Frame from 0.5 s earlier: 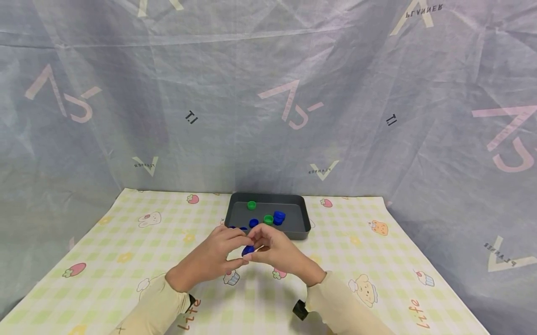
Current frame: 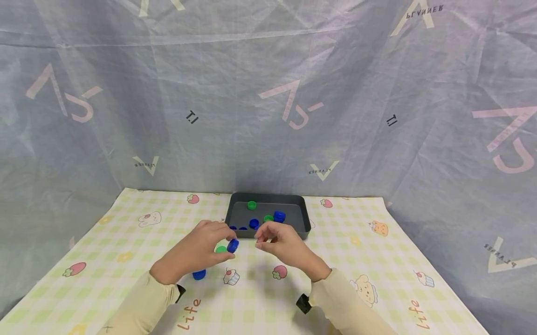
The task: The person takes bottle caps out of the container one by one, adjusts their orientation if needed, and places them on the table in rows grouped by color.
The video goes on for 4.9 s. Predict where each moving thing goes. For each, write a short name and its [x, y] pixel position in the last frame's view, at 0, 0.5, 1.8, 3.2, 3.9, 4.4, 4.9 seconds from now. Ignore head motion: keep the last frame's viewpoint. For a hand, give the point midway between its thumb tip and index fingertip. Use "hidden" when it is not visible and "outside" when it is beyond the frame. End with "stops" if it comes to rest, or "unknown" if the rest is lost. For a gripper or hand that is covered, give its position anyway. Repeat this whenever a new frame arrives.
blue bottle cap: [233, 246] [226, 253] [217, 272] stops
left hand: [236, 251] [226, 260] [218, 278] [232, 251] [251, 225] [255, 222] [252, 228]

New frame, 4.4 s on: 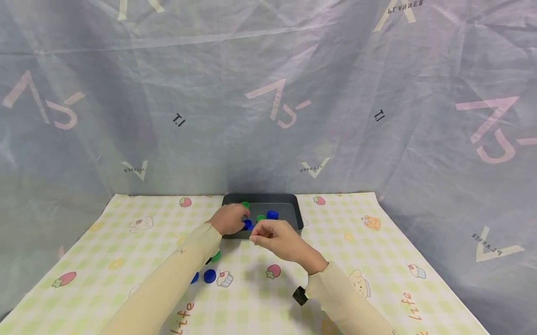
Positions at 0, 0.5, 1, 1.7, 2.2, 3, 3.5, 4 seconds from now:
blue bottle cap: [248, 224] [246, 225] [240, 217] [232, 206] [236, 208] [242, 228] [253, 228] [251, 231]
left hand: [247, 222] [244, 229] [245, 229] [238, 207] [245, 213] [251, 232] [253, 235] [250, 239]
right hand: [252, 241] [252, 242] [251, 243] [251, 243] [250, 243] [250, 226] [248, 230] [247, 231]

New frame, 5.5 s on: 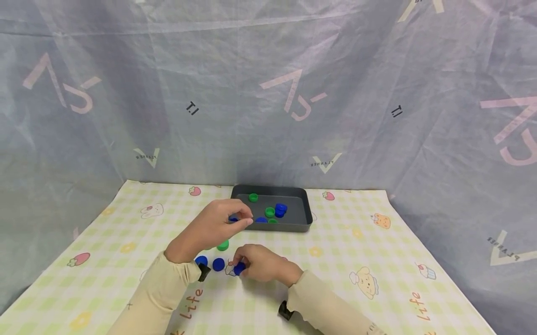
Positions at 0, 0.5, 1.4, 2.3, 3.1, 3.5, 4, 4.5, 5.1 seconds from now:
left hand: [252, 222] [251, 221] [252, 225] [251, 225] [244, 218] [240, 219] [240, 218] [240, 218] [239, 213]
right hand: [238, 272] [240, 274] [235, 275] [243, 250] [257, 230] [264, 223] [267, 221] [266, 223] [264, 225]

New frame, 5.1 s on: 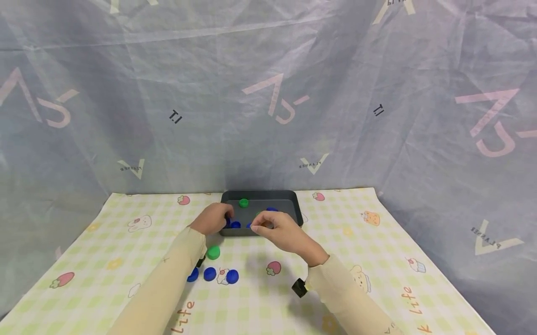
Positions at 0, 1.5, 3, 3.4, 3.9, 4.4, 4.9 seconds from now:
blue bottle cap: [227, 223] [236, 228] [249, 229] [249, 254] [248, 275] [249, 279] [249, 279]
right hand: [252, 230] [251, 230] [248, 234] [247, 257] [246, 278] [247, 284] unknown

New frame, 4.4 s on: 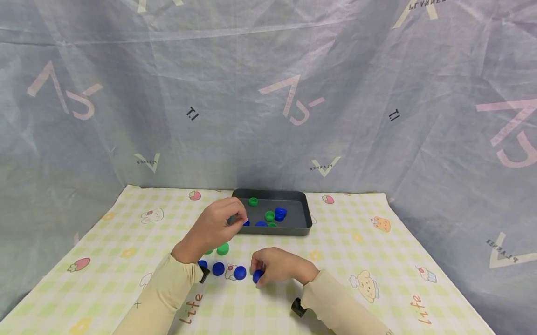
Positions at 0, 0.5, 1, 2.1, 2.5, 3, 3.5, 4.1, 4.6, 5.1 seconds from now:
left hand: [245, 221] [246, 223] [246, 223] [252, 224] [267, 206] [272, 208] [265, 223] stops

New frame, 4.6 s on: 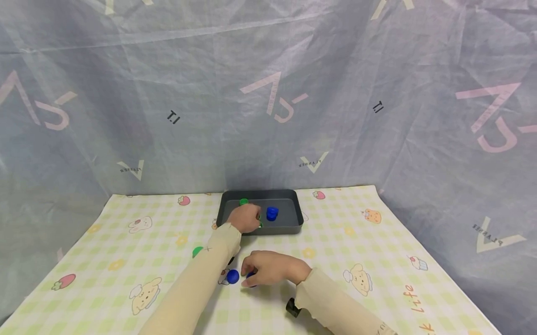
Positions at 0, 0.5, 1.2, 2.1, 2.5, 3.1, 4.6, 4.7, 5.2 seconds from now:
green bottle cap: [259, 216] [258, 213] [239, 201] [236, 212] [243, 216] [244, 220] [231, 252] stops
left hand: [257, 223] [256, 221] [242, 210] [240, 226] [244, 230] [242, 231] [224, 219] stops
right hand: [243, 283] [243, 283] [243, 280] [254, 217] [251, 219] [252, 222] [233, 256] stops

